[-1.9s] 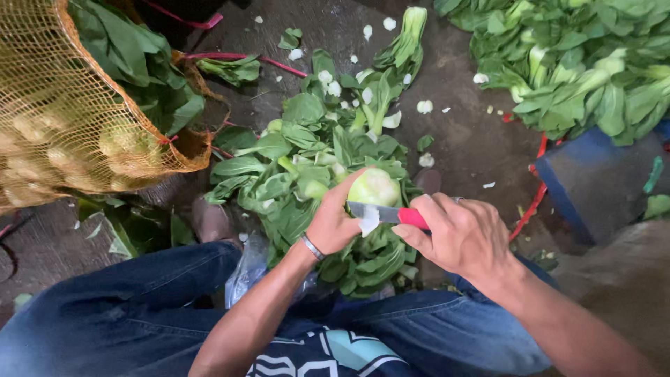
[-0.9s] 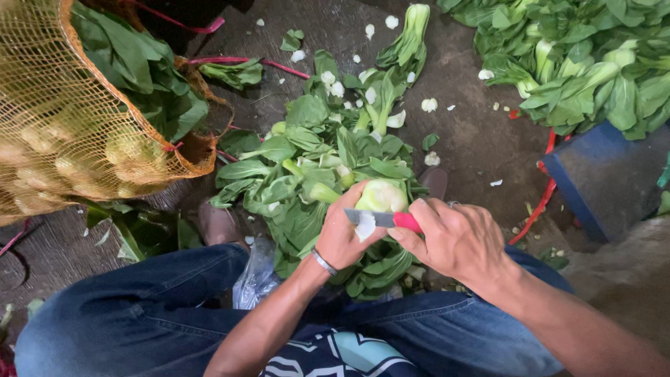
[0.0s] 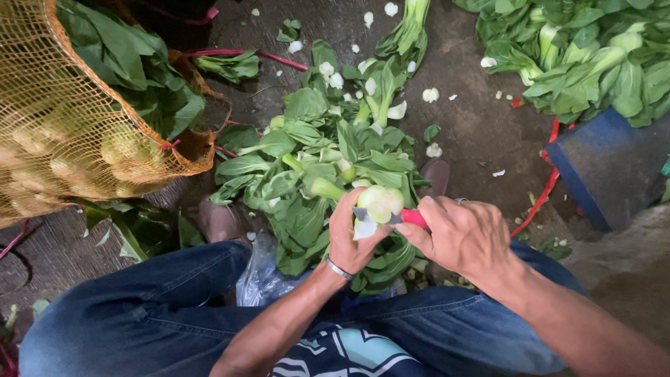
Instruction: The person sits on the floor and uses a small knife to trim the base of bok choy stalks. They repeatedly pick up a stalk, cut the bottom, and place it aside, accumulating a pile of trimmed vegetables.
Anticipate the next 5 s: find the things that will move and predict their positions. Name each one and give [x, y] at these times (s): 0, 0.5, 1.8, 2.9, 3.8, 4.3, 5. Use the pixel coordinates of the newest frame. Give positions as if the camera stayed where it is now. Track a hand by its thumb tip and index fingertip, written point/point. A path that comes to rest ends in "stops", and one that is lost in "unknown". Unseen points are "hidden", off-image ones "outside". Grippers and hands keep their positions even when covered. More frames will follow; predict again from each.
small knife with red handle: [401, 217] [413, 202] [419, 211] hidden [555, 120] [495, 137] [422, 159]
bok choy head: [380, 205] [386, 216] [333, 183] hidden hidden hidden hidden
bok choy head: hidden hidden hidden hidden [142, 115] [302, 106] [382, 206]
left hand: [392, 223]/[372, 192] [396, 231]/[384, 191] [345, 201]/[332, 159] [198, 142]/[187, 126] [174, 144]/[122, 100] [318, 141]/[272, 78] [379, 208]/[379, 166]
right hand: [400, 227]/[433, 219] [398, 241]/[407, 196] [404, 240]/[410, 204] [559, 122]/[551, 107] [526, 128]/[536, 91] [456, 157]/[464, 115] [408, 188]/[400, 184]

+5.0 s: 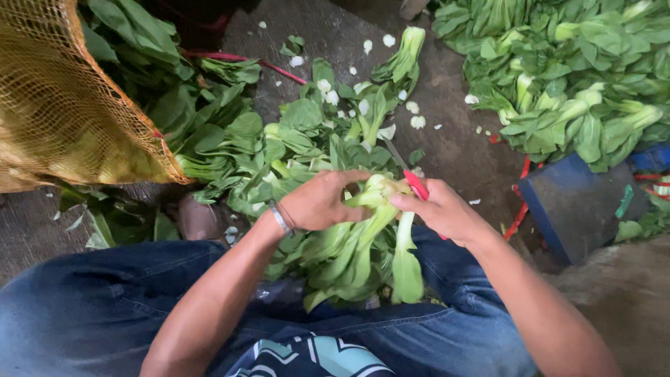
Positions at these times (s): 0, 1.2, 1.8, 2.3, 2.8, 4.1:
small knife with red handle: [409, 175] [420, 179] [389, 229] [376, 226] [379, 234] hidden
bok choy head: [368, 215] [376, 232] [358, 208] [354, 209] [357, 223] hidden
left hand: [366, 215]/[369, 176] [379, 264]/[395, 224] [379, 232]/[352, 189] [374, 232]/[339, 196] [378, 238]/[351, 210] [246, 151]/[239, 149]
right hand: [394, 200]/[387, 197] [413, 187]/[423, 186] [384, 241]/[409, 228] [373, 237]/[403, 230] [376, 245]/[407, 240] unknown

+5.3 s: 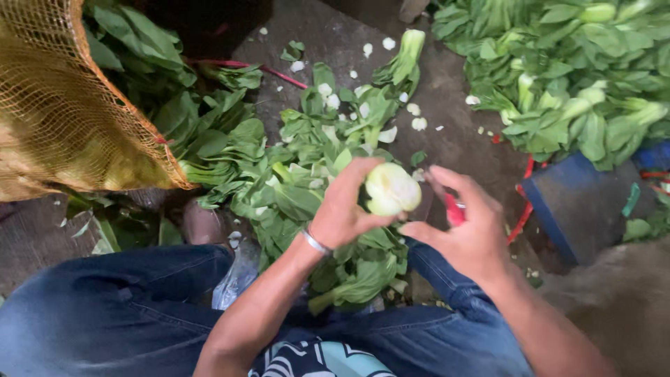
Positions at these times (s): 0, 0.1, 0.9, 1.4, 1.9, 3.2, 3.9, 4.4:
small knife with red handle: [448, 201] [435, 210] [392, 230] [395, 239] [415, 224] hidden [540, 167] [436, 200]
bok choy head: [392, 191] [400, 214] [374, 212] [373, 224] [368, 237] hidden hidden hidden
bok choy head: hidden hidden hidden hidden hidden [215, 166] [247, 144] [373, 201]
left hand: [398, 217]/[380, 161] [401, 233]/[389, 177] [380, 235]/[375, 184] [378, 248]/[374, 194] [380, 255]/[378, 199] [268, 156]/[260, 142] [241, 170]/[228, 133] [372, 213]/[374, 154]
right hand: [409, 220]/[434, 176] [399, 230]/[420, 185] [387, 245]/[411, 227] [389, 250]/[421, 237] [411, 230]/[438, 228] [522, 189]/[511, 182] [505, 175]/[505, 147] [430, 214]/[424, 193]

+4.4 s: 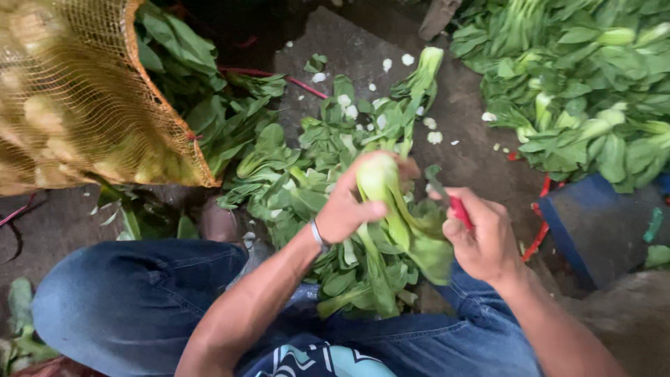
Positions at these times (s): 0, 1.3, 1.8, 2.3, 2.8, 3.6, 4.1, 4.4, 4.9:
small knife with red handle: [452, 203] [421, 222] [445, 210] [439, 200] [460, 212] [571, 231] [476, 194] [449, 199] [495, 205]
bok choy head: [390, 201] [392, 218] [403, 225] [404, 207] [418, 225] hidden hidden hidden hidden
slender bok choy head: hidden hidden hidden hidden hidden [269, 154] [360, 164] [388, 215] [365, 236]
left hand: [390, 212]/[394, 157] [404, 239]/[394, 197] [411, 255]/[406, 197] [402, 223]/[399, 189] [425, 245]/[415, 204] [258, 170]/[241, 161] [344, 138]/[344, 116] [394, 193]/[403, 160] [319, 158]/[310, 148]
right hand: [447, 215]/[441, 197] [416, 227]/[446, 228] [419, 241]/[425, 199] [411, 220]/[440, 205] [428, 227]/[437, 198] [555, 192]/[549, 183] [459, 200]/[463, 177] [436, 209]/[443, 191] [467, 212]/[471, 192]

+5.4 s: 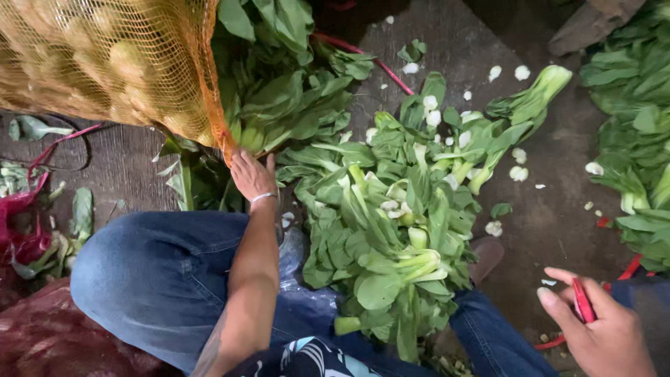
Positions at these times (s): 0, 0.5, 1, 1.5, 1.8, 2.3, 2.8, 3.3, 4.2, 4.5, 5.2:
small knife with red handle: [580, 297] [543, 282] [565, 289] [570, 308] [523, 291] [496, 282] [484, 299] [504, 288] [465, 315] [466, 317] [465, 325]
bok choy head: [256, 131] [270, 128] [318, 126] [453, 245] [463, 280] [453, 274] [382, 167] [383, 221] [445, 259] [449, 264] [434, 263]
left hand: [271, 152]/[240, 143] [272, 141]/[231, 132] [331, 139]/[297, 115] [447, 278]/[457, 195] [441, 292]/[469, 251] [448, 296]/[468, 241] [403, 198]/[398, 155] [358, 173]/[421, 199] [439, 304]/[456, 244] [447, 302]/[456, 245] [431, 293]/[437, 244]
right hand: [546, 298]/[551, 272] [522, 293]/[530, 271] [537, 297]/[550, 273] [502, 309]/[539, 264] [453, 311]/[504, 279] [447, 303]/[479, 286] [443, 326]/[466, 299] [494, 299]/[513, 285] [458, 326]/[490, 310] [459, 328]/[490, 313] [461, 338]/[490, 324]

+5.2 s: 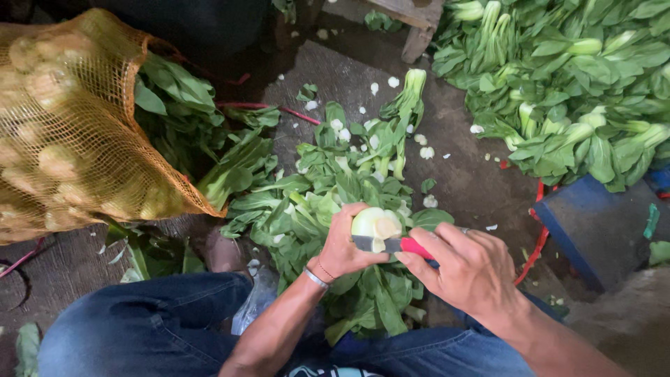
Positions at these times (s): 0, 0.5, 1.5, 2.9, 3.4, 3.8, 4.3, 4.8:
small knife with red handle: [401, 245] [448, 222] [425, 191] [396, 245] [405, 243] [419, 254] [405, 257] [424, 234]
bok choy head: [376, 227] [382, 227] [400, 209] [377, 232] [376, 246] [386, 237] [387, 236] [381, 245]
left hand: [385, 253]/[369, 209] [398, 259]/[379, 197] [397, 232]/[375, 208] [379, 264]/[395, 230] [379, 277]/[395, 246] [395, 262]/[391, 218] [398, 247]/[387, 215] [394, 244]/[377, 221]
right hand: [402, 255]/[416, 235] [416, 235]/[428, 205] [397, 221]/[420, 193] [389, 257]/[417, 240] [401, 246]/[434, 239] [415, 260]/[443, 250] [398, 269]/[430, 255] [423, 237]/[450, 240]

